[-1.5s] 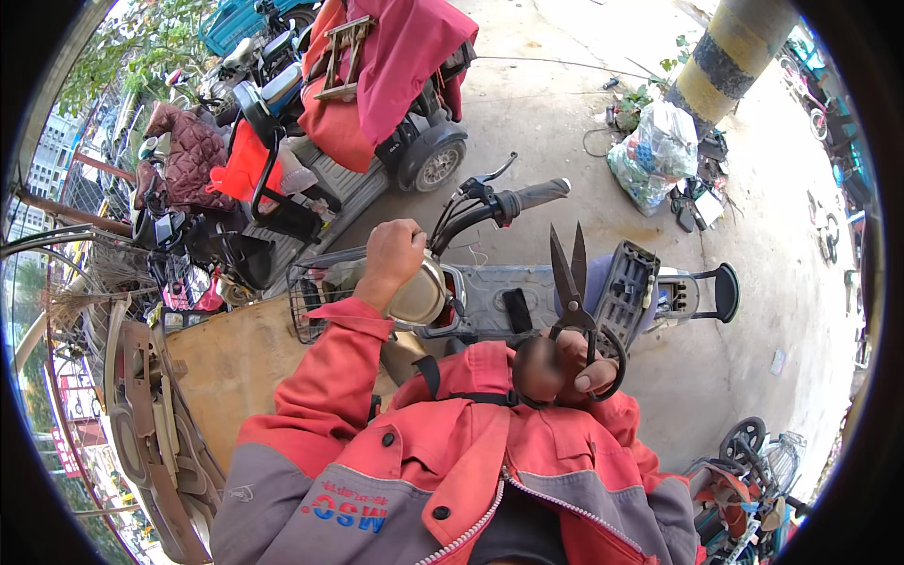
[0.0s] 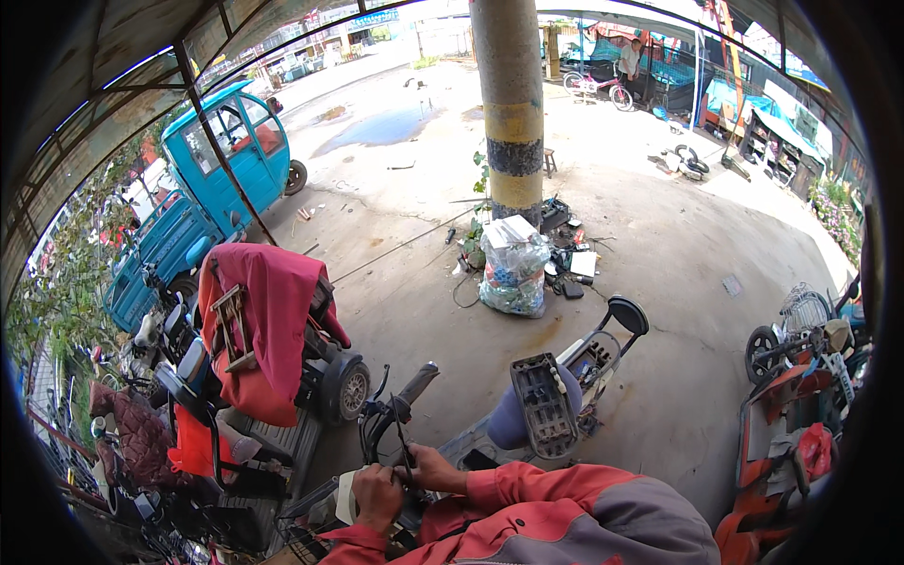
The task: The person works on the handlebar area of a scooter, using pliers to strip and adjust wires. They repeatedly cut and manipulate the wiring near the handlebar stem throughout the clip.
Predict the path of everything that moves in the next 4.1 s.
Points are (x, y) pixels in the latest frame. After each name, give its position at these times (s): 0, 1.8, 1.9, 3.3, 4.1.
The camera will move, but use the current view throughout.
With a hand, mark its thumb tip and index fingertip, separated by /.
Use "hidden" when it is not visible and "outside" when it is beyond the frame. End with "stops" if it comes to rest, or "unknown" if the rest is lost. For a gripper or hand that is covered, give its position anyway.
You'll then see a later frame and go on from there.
large black-handled scissors: (405, 452) (389, 455) (390, 455) (451, 471) (444, 474)
right hand: (394, 469)/(405, 461) (394, 466)/(399, 453) (394, 466)/(399, 453) (451, 487)/(470, 473) (447, 490)/(464, 474)

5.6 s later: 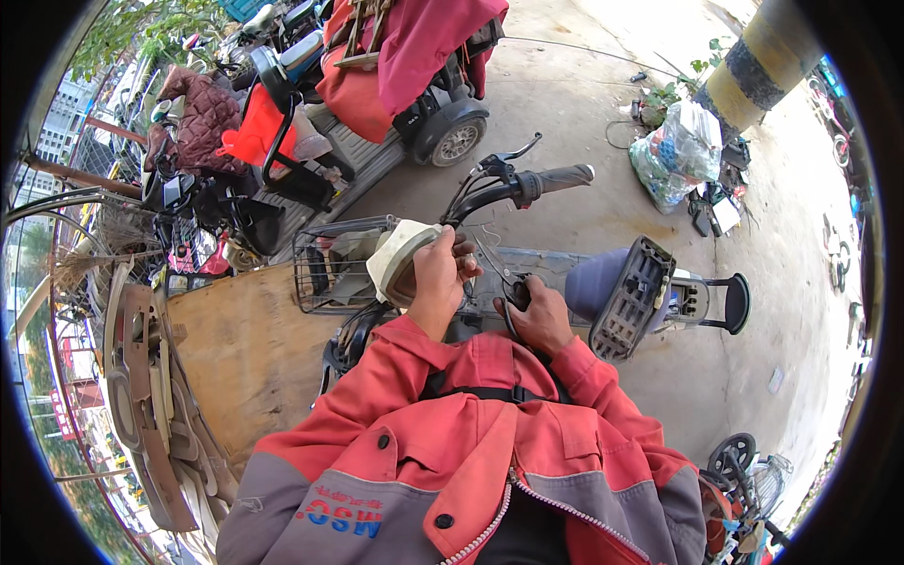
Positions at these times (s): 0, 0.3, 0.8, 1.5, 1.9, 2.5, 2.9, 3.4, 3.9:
left hand: (448, 229)/(461, 237) (450, 220)/(461, 228) (461, 229)/(467, 236) (466, 249)/(474, 258) (466, 250)/(474, 259) (449, 222)/(459, 234) (455, 225)/(461, 232) (466, 249)/(474, 262) (464, 251)/(472, 260)
right hand: (499, 302)/(528, 298) (500, 303)/(528, 299) (507, 304)/(534, 301) (492, 300)/(519, 294) (489, 299)/(517, 293) (497, 297)/(524, 294) (500, 298)/(526, 293) (494, 302)/(520, 293) (484, 303)/(509, 295)

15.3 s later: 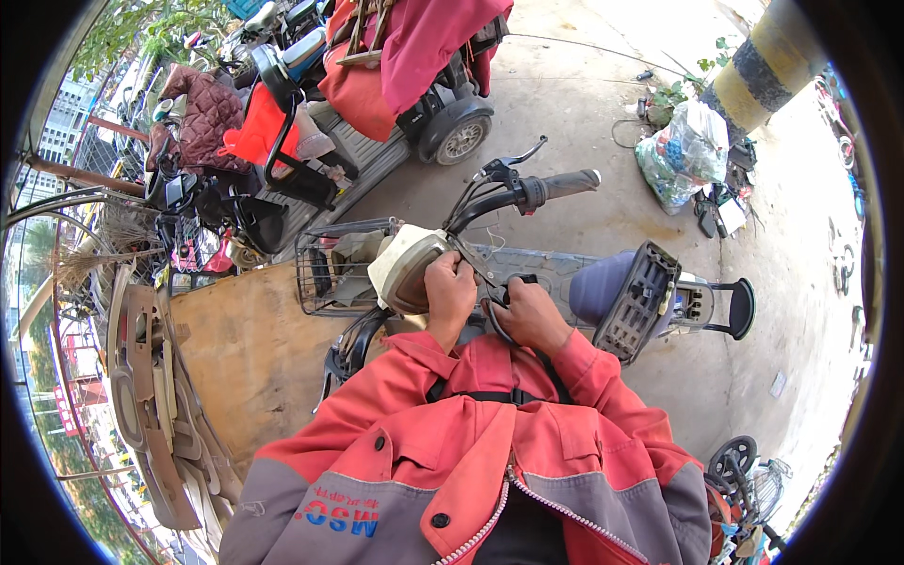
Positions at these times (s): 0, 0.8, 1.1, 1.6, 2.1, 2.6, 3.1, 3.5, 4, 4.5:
left hand: (467, 261)/(474, 267) (468, 262)/(474, 269) (464, 263)/(470, 269) (457, 263)/(462, 270) (458, 263)/(462, 271) (459, 265)/(460, 272) (458, 263)/(460, 270) (460, 262)/(465, 270) (458, 262)/(458, 272) (458, 262)/(456, 271)

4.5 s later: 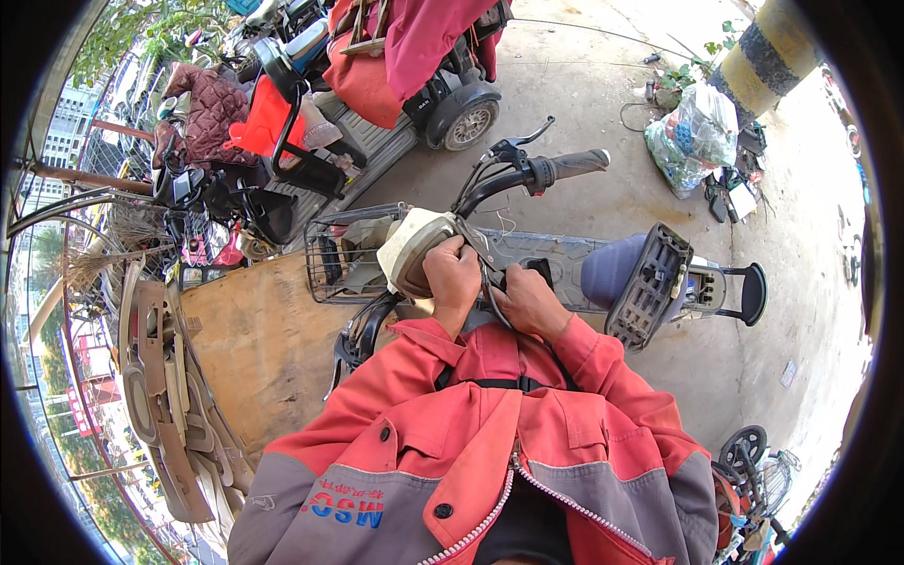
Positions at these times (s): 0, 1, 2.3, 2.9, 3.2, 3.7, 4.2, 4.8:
large black-handled scissors: (490, 273) (491, 271) (489, 266) (530, 278) (571, 281) (656, 300) stops
thin scooter wires: (465, 243) (465, 243) (451, 241) (456, 238) (451, 240) (451, 236) (450, 230) (466, 253)
left hand: (467, 245)/(466, 255) (467, 245)/(467, 255) (456, 244)/(458, 245) (458, 239)/(462, 245) (458, 238)/(464, 242) (452, 235)/(458, 243) (452, 235)/(457, 243) (463, 236)/(468, 240)
right hand: (489, 288)/(514, 287) (493, 286)/(516, 285) (479, 282)/(499, 278) (517, 291)/(536, 290) (560, 296)/(577, 304) (641, 304)/(649, 319) (640, 303)/(645, 313) (580, 266)/(579, 262)

